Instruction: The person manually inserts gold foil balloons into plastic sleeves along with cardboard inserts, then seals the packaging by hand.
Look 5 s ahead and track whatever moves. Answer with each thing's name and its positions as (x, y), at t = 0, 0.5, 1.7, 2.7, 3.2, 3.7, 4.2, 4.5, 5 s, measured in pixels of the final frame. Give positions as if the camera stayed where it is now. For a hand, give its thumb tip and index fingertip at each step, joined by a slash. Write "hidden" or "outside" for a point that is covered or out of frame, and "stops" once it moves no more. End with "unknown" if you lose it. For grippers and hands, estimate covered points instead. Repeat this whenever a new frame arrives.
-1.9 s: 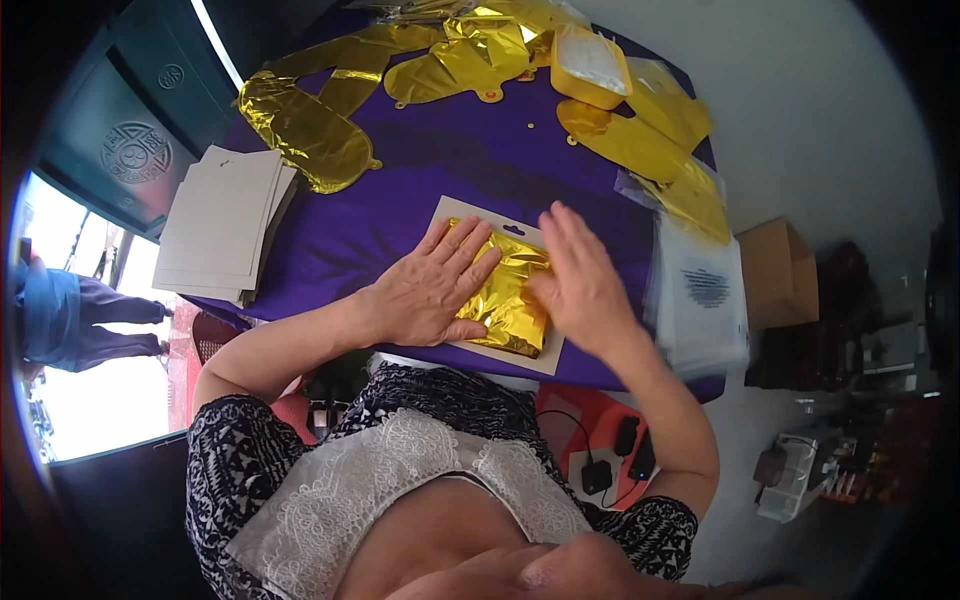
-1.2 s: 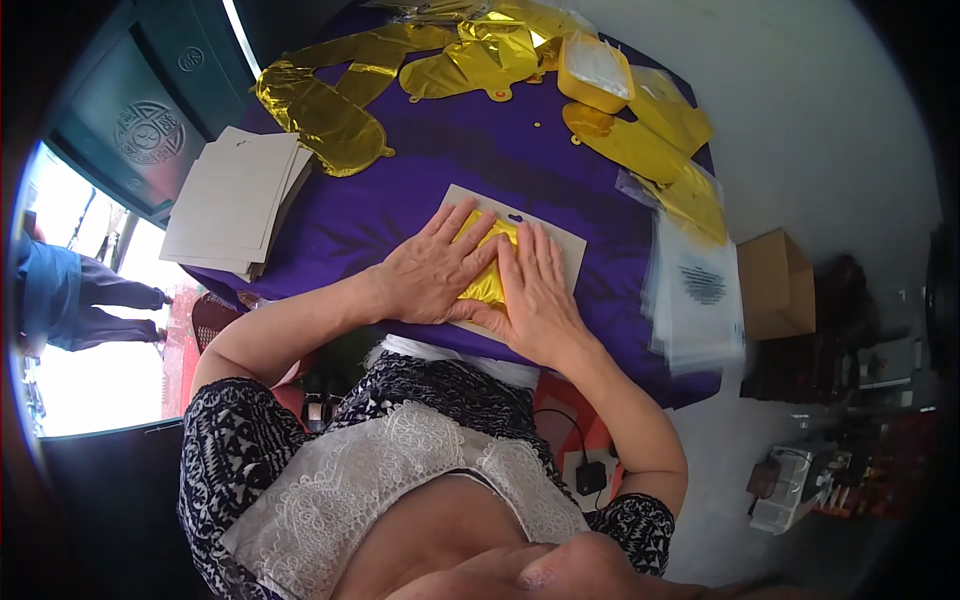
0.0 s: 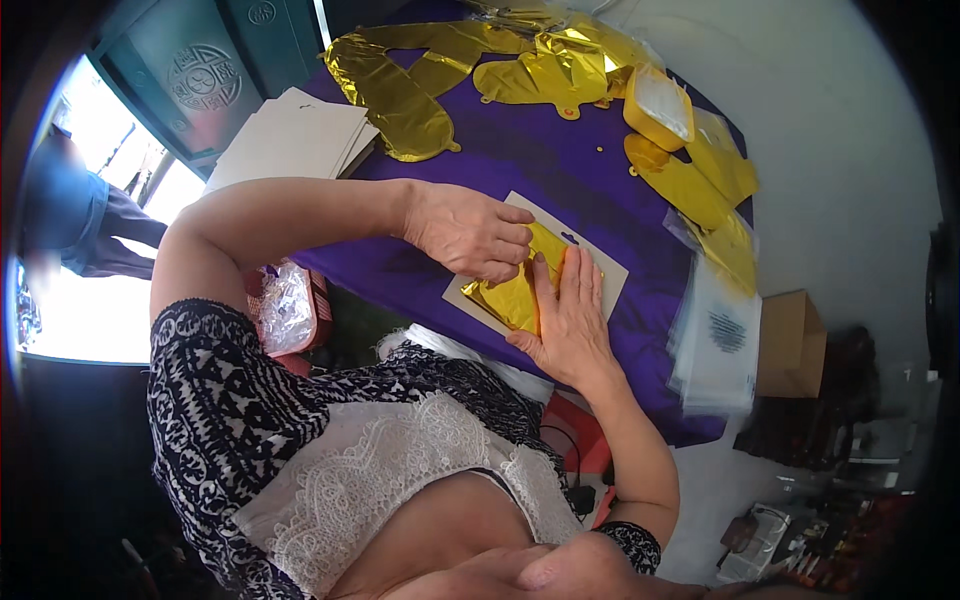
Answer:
folded gold foil balloon: (525, 279) (526, 277) (542, 290) (554, 354) (566, 378) (700, 477) (708, 488) (711, 478) (668, 425)
cardboard insert: (535, 276) (535, 277) (547, 285) (553, 348) (566, 371) (705, 473) (713, 483) (716, 473) (672, 418)
clear plastic sleeve: (722, 333) (722, 333) (722, 333) (722, 333) (722, 333) (722, 333) (717, 331) (717, 338) (544, 259)
left hand: (492, 272)/(507, 261) (478, 272)/(481, 261) (529, 335)/(563, 243) (543, 394)/(564, 309) (557, 425)/(572, 334) (684, 348)/(690, 325) (699, 356)/(715, 326) (696, 359)/(713, 334) (544, 292)/(542, 249)
right hand: (500, 335)/(544, 255) (500, 335)/(527, 263) (552, 319)/(578, 249) (547, 407)/(517, 384) (572, 405)/(561, 374) (688, 508)/(697, 482) (695, 518)/(707, 494) (698, 509)/(711, 482) (678, 459)/(678, 424)

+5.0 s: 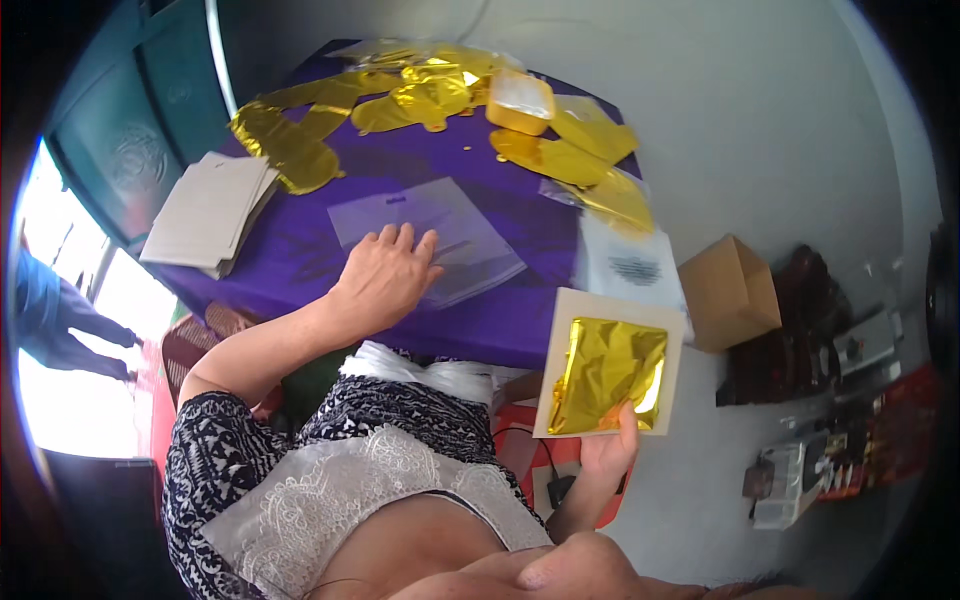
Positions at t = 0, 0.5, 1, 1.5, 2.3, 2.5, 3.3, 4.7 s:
folded gold foil balloon: (609, 375) (533, 373) (509, 373) (486, 381) (485, 372) (479, 370) (419, 374) (436, 411)
cardboard insert: (610, 367) (532, 366) (511, 366) (489, 374) (486, 366) (480, 363) (423, 363) (443, 396)
clear plastic sleeve: (426, 244) (407, 260) (412, 269) (413, 275) (443, 279) (432, 284) (417, 292) (446, 382)
left hand: (434, 274)/(423, 238) (424, 296)/(410, 279) (431, 304)/(428, 294) (434, 316)/(429, 303) (413, 333)/(409, 323) (413, 351)/(408, 341) (377, 334)/(394, 315) (374, 449)/(388, 439)
right hand: (632, 404)/(620, 372) (562, 389)/(561, 355) (541, 383)/(542, 350) (516, 388)/(513, 359) (512, 385)/(513, 354) (509, 383)/(511, 352) (471, 422)/(451, 390) (478, 445)/(477, 424)

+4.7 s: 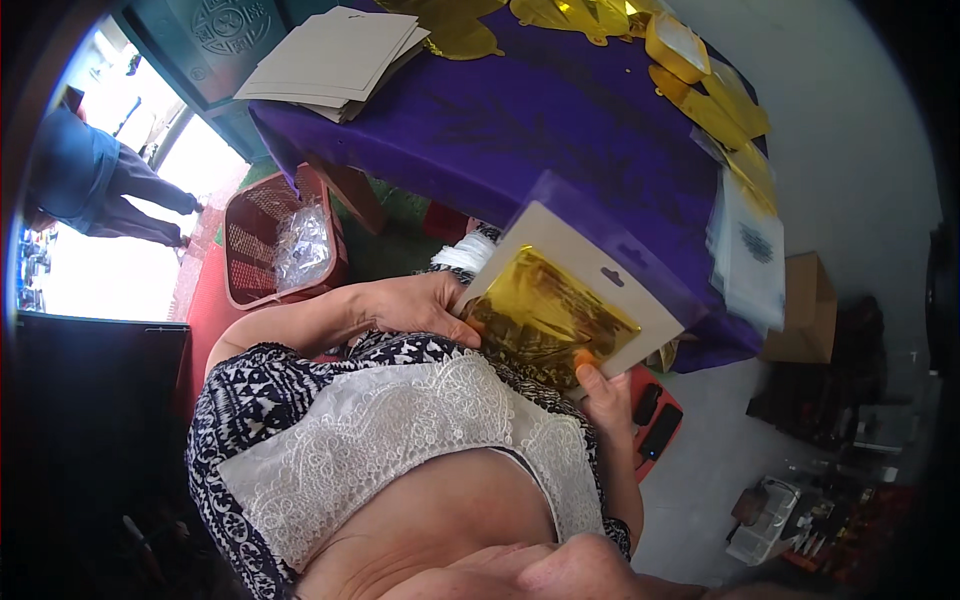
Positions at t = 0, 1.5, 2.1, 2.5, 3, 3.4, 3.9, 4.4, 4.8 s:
folded gold foil balloon: (550, 318) (585, 142) (584, 149) (585, 147) (584, 144) (584, 144) (588, 136) stops
cardboard insert: (562, 304) (590, 138) (587, 144) (587, 143) (588, 136) (586, 136) (592, 129) stops
clear plastic sleeve: (574, 289) (590, 134) stops
left hand: (477, 345)/(491, 337) (570, 185)/(593, 132) (564, 196)/(587, 143) (565, 196)/(587, 144) (572, 188)/(587, 144) (567, 189)/(588, 140) (579, 180)/(597, 135) (583, 178)/(592, 146) (586, 165)/(594, 143)
right hand: (579, 366)/(581, 345) (635, 186)/(621, 202) (609, 242)/(601, 203) (600, 241)/(599, 204) (573, 243)/(594, 204) (573, 244)/(593, 208) (576, 238)/(598, 201) (567, 249)/(589, 205) (568, 245)/(591, 201)

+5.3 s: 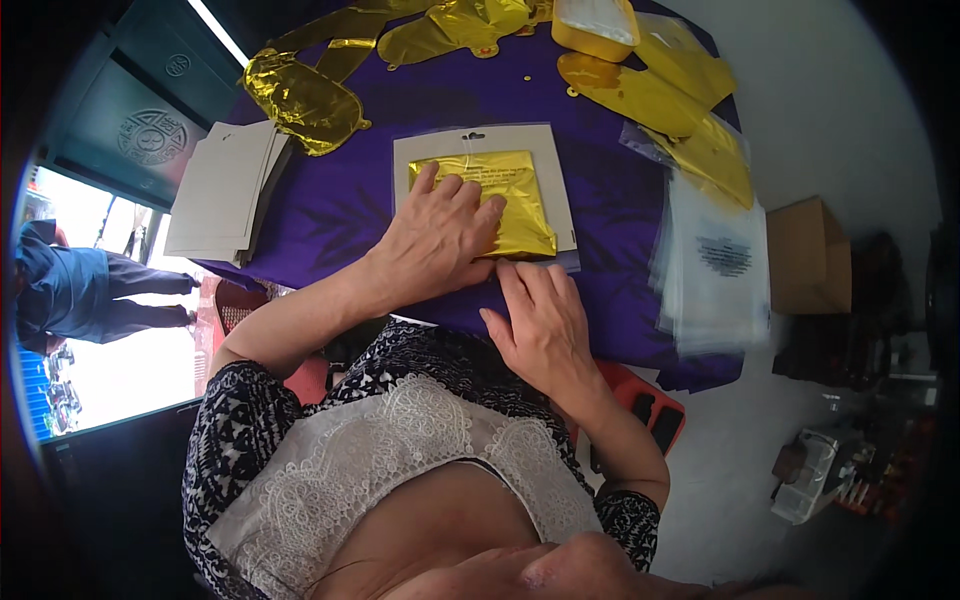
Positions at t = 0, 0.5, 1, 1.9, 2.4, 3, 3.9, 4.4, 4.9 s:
folded gold foil balloon: (480, 206) (476, 208) (478, 201) (472, 202) (471, 198) (462, 194) (463, 190) (468, 194) (474, 197)
cardboard insert: (482, 193) (480, 196) (482, 192) (474, 191) (472, 185) (462, 183) (465, 181) (471, 183) (478, 187)
clear plastic sleeve: (482, 199) (480, 200) (482, 197) (473, 200) (471, 195) (455, 192) (460, 190) (468, 193) (478, 198)
left hand: (487, 251)/(495, 204) (485, 252)/(489, 211) (487, 250)/(483, 209) (476, 271)/(502, 217) (439, 227)/(442, 172) (412, 284)/(409, 265) (407, 293)/(411, 272) (409, 282)/(410, 263) (486, 258)/(506, 164)
right hand: (488, 315)/(501, 266) (490, 321)/(502, 275) (490, 320)/(502, 274) (544, 255)/(540, 227) (536, 246)/(531, 233) (496, 265)/(475, 220) (490, 249)/(477, 213) (494, 280)/(496, 214) (480, 291)/(503, 211)

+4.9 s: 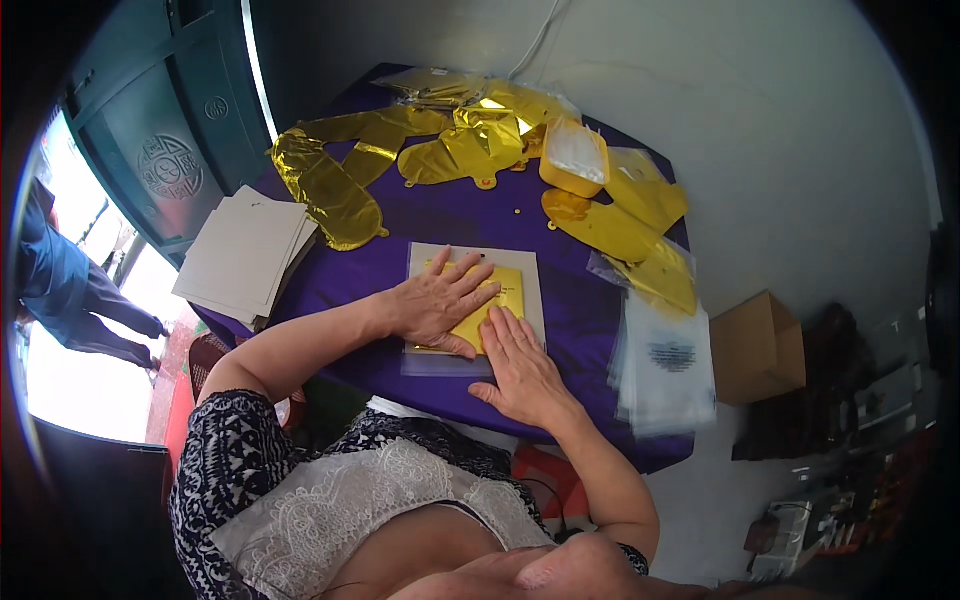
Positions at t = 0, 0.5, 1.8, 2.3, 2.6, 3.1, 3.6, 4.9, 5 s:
thin white plastic straw: hidden hidden hidden hidden (603, 186) (611, 290) (590, 346) (490, 396) (490, 396)
left hand: (474, 359)/(495, 282) (472, 356)/(494, 282) (544, 124)/(540, 119) (536, 103)/(534, 100) (579, 220)/(581, 204) (542, 348)/(551, 335) (463, 334)/(499, 283) (522, 347)/(529, 291) (520, 339)/(526, 288)
right hand: (468, 387)/(490, 321) (481, 347)/(507, 302) (532, 316)/(529, 308) (534, 316)/(529, 307) (571, 296)/(555, 289) (601, 302)/(579, 297) (592, 365)/(580, 365) (515, 406)/(517, 399) (518, 405)/(520, 398)

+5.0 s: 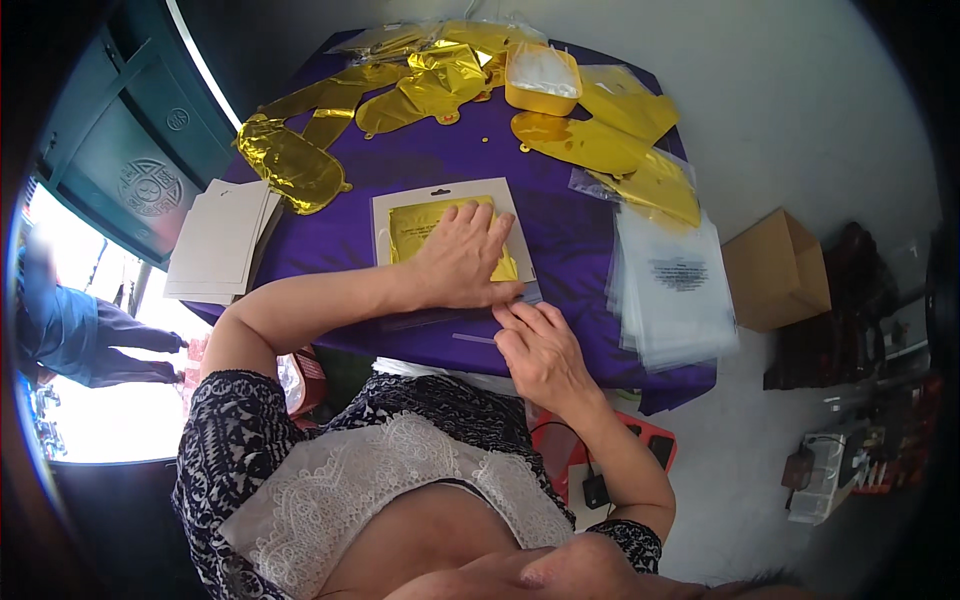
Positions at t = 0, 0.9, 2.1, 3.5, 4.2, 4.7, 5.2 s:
folded gold foil balloon: (447, 243) (459, 287) stops
cardboard insert: (450, 235) (449, 283) stops
clear plastic sleeve: (451, 246) (458, 287) stops
thin white plastic straw: (477, 339) (521, 357) (502, 381) (485, 375) (484, 373) (487, 371) (494, 380)
left hand: (504, 274)/(502, 219) (471, 320)/(508, 288) (472, 338)/(515, 293) (478, 327)/(518, 293) (475, 328)/(517, 293) (473, 341)/(516, 292) (467, 355)/(517, 292)
right hand: (509, 346)/(509, 338) (546, 372)/(547, 373) (521, 397)/(524, 400) (498, 385)/(507, 392) (490, 387)/(499, 398) (489, 386)/(494, 399) (504, 410)/(514, 418)

